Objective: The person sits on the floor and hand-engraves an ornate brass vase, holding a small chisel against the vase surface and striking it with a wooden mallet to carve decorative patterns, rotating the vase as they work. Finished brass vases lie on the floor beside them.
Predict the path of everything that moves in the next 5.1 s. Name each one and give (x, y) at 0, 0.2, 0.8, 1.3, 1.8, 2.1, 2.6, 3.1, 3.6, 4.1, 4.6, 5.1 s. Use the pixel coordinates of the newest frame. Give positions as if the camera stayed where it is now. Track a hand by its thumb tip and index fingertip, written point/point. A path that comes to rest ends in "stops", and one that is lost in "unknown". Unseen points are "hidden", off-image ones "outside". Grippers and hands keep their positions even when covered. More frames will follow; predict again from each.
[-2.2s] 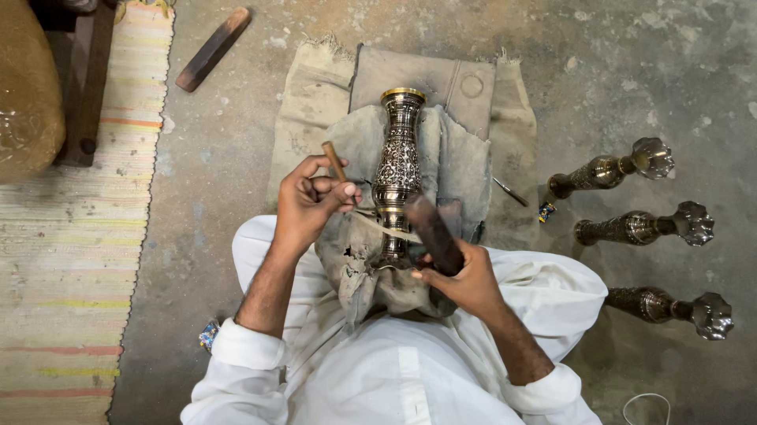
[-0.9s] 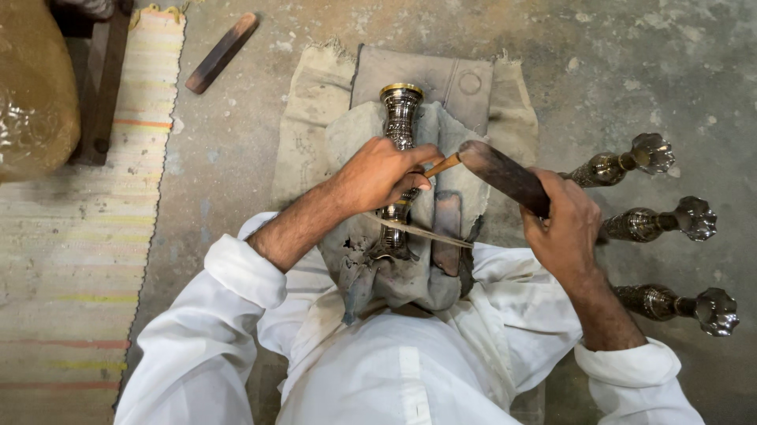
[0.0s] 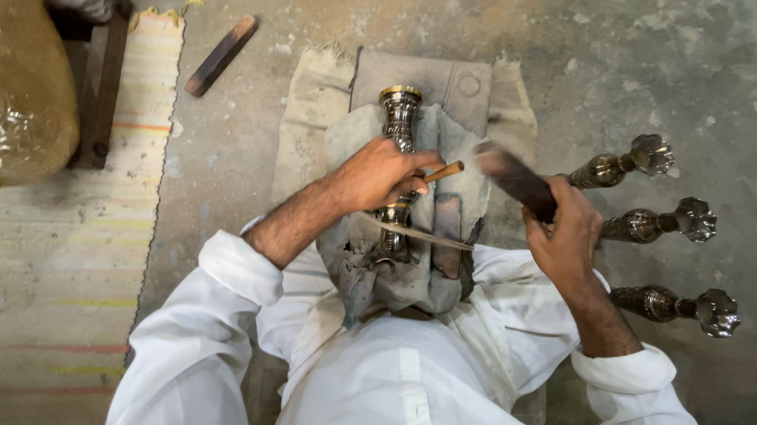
small chisel with brown handle: (431, 177) (431, 178) (427, 168) (415, 170) (412, 174) (415, 170) (416, 172) (414, 173) (410, 164) (396, 171) stops
dark wooden mallet stick: (528, 189) (525, 192) (522, 179) (541, 154) (541, 162) (527, 160) (549, 137) (548, 167) (551, 159) (515, 147) (528, 140) (540, 142)
left hand: (431, 191)/(441, 166) (431, 191)/(439, 168) (428, 186)/(431, 160) (412, 185)/(413, 156) (412, 186)/(412, 159) (408, 184)/(414, 158) (405, 182)/(414, 158) (400, 182)/(416, 158) (411, 177)/(416, 144) (393, 184)/(396, 157) stops
right hand: (527, 203)/(538, 186) (531, 205)/(539, 185) (534, 201)/(533, 170) (533, 170)/(549, 147) (530, 168)/(528, 141) (523, 167)/(522, 140) (526, 162)/(551, 150) (539, 175)/(535, 151) (540, 173)/(537, 138) (505, 166)/(520, 146) (516, 153)/(507, 129) (529, 141)/(518, 127)

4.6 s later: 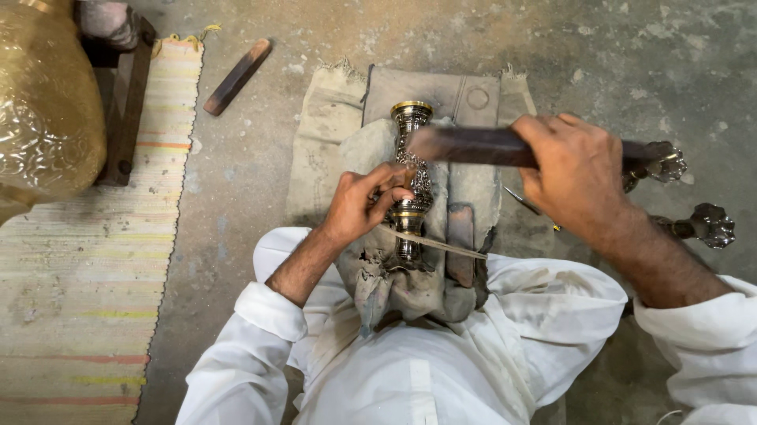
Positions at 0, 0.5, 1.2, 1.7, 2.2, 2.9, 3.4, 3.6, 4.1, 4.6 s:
small chisel with brown handle: (406, 181) (408, 182) (410, 184) (407, 177) (389, 144) (440, 161) (438, 161) (438, 162) stops
dark wooden mallet stick: (538, 149) (551, 150) (529, 147) (538, 129) (543, 160) (551, 160) (546, 140) (544, 130) (541, 158) (540, 152)
left hand: (406, 192)/(407, 164) (400, 192)/(409, 167) (401, 190)/(413, 169) (404, 187)/(410, 159) (396, 160)/(393, 137) (442, 183)/(440, 151) (438, 182)/(437, 153) (437, 183)/(437, 154) stops
right hand: (527, 162)/(518, 139) (540, 150)/(528, 136) (523, 160)/(522, 136) (536, 143)/(542, 121) (531, 176)/(531, 157) (538, 174)/(539, 143) (536, 168)/(549, 145) (534, 164)/(551, 143) (532, 172)/(531, 143) (529, 165)/(536, 145)

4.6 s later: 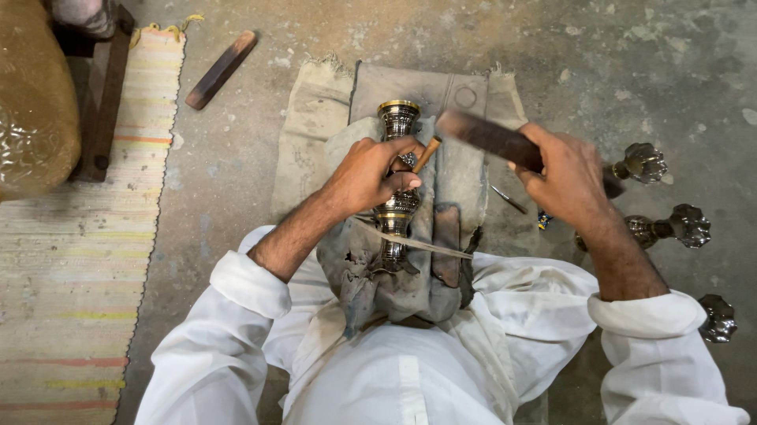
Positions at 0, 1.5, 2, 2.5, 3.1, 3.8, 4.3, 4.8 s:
small chisel with brown handle: (420, 163) (409, 165) (404, 167) (398, 167) (390, 167) (355, 171) (358, 177) (399, 177)
dark wooden mallet stick: (526, 152) (526, 141) (509, 121) (509, 125) (503, 105) (438, 213) (417, 248) (480, 244)
left hand: (419, 184)/(419, 156) (409, 183)/(411, 153) (403, 183)/(405, 150) (396, 183)/(400, 152) (384, 180)/(395, 155) (363, 183)/(358, 162) (365, 191)/(364, 170) (398, 199)/(397, 169)
right hand: (515, 165)/(522, 145) (517, 152)/(511, 126) (505, 141)/(515, 120) (506, 143)/(499, 112) (505, 122)/(497, 94) (434, 251)/(454, 223) (412, 276)/(423, 258) (457, 253)/(461, 243)

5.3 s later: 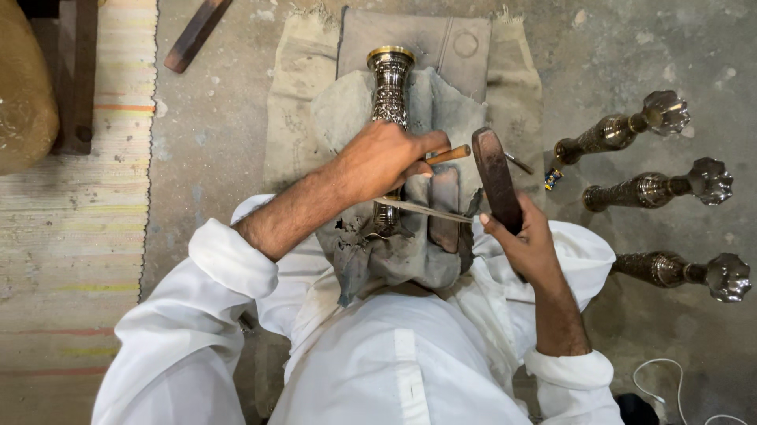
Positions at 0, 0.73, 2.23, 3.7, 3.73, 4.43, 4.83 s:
small chisel with brown handle: (433, 159) (435, 157) (427, 154) (411, 154) (410, 152) (399, 151) (383, 151)
dark wooden mallet stick: (499, 184) (527, 178) (540, 162) (558, 152) (556, 149) (535, 121) (545, 120)
left hand: (432, 172)/(439, 146) (430, 169)/(437, 147) (425, 165)/(430, 142) (404, 164)/(412, 137) (403, 163)/(411, 136) (389, 162)/(399, 140) (376, 160)/(388, 141)
right hand: (481, 217)/(491, 202) (527, 200)/(545, 169) (534, 181)/(555, 159) (543, 153)/(545, 133) (544, 153)/(544, 133) (539, 125)/(537, 109) (531, 118)/(520, 94)

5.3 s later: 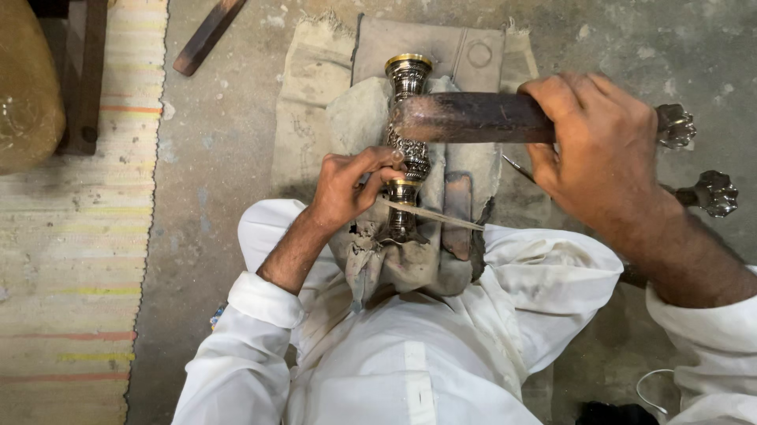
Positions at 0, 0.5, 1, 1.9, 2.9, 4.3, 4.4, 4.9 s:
small chisel with brown handle: (396, 158) (382, 160) (416, 170) (416, 170) (415, 172) (430, 174) stops
dark wooden mallet stick: (532, 119) (562, 123) (508, 170) (553, 146) (560, 152) (550, 173) (550, 156) (550, 170)
left hand: (383, 167)/(393, 154) (387, 173)/(383, 156) (410, 186)/(424, 157) (408, 183)/(418, 154) (403, 184)/(417, 159) (432, 188)/(433, 162) stops
right hand: (525, 125)/(523, 102) (528, 118)/(518, 108) (498, 206)/(507, 185) (540, 155)/(537, 128) (537, 159)/(541, 138) (544, 177)/(542, 150) (541, 172)/(550, 147) (546, 181)/(544, 155)

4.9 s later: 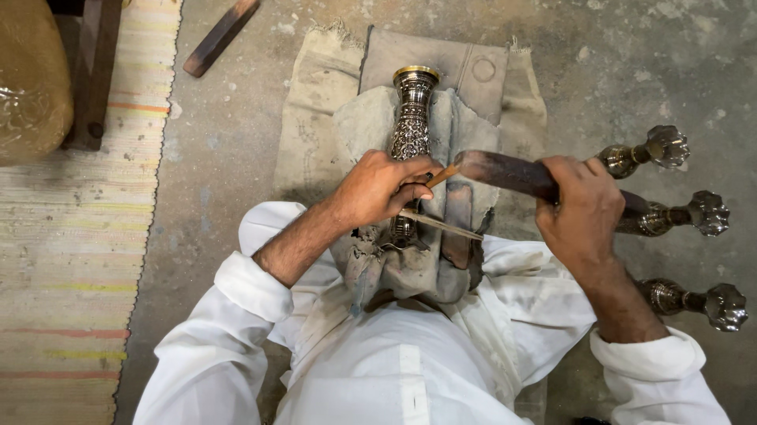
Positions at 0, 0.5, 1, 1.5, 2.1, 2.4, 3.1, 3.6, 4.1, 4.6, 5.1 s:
small chisel with brown handle: (433, 181) (431, 181) (427, 177) (439, 184) (440, 185) (441, 185) (441, 185) (436, 164) (424, 157) (437, 181) (438, 182)
dark wooden mallet stick: (550, 183) (543, 179) (552, 188) (548, 180) (549, 181) (552, 186) (528, 201) (501, 209) (423, 259) (546, 194) (528, 189)
left hand: (433, 194)/(437, 172) (429, 194)/(437, 170) (428, 190)/(435, 160) (437, 196)/(444, 172) (433, 199)/(441, 173) (434, 198)/(442, 175) (435, 197)/(447, 174) (432, 178)/(437, 151) (423, 178)/(426, 147) (435, 195)/(443, 169) (436, 196)/(444, 172)
right hand: (546, 194)/(544, 168) (541, 193)/(548, 169) (544, 195)/(542, 172) (520, 197)/(539, 185) (522, 201)/(536, 194) (521, 201)/(537, 188) (534, 210)/(540, 192) (478, 227)/(490, 212) (421, 272)/(419, 254) (513, 205)/(523, 194) (521, 202)/(530, 182)

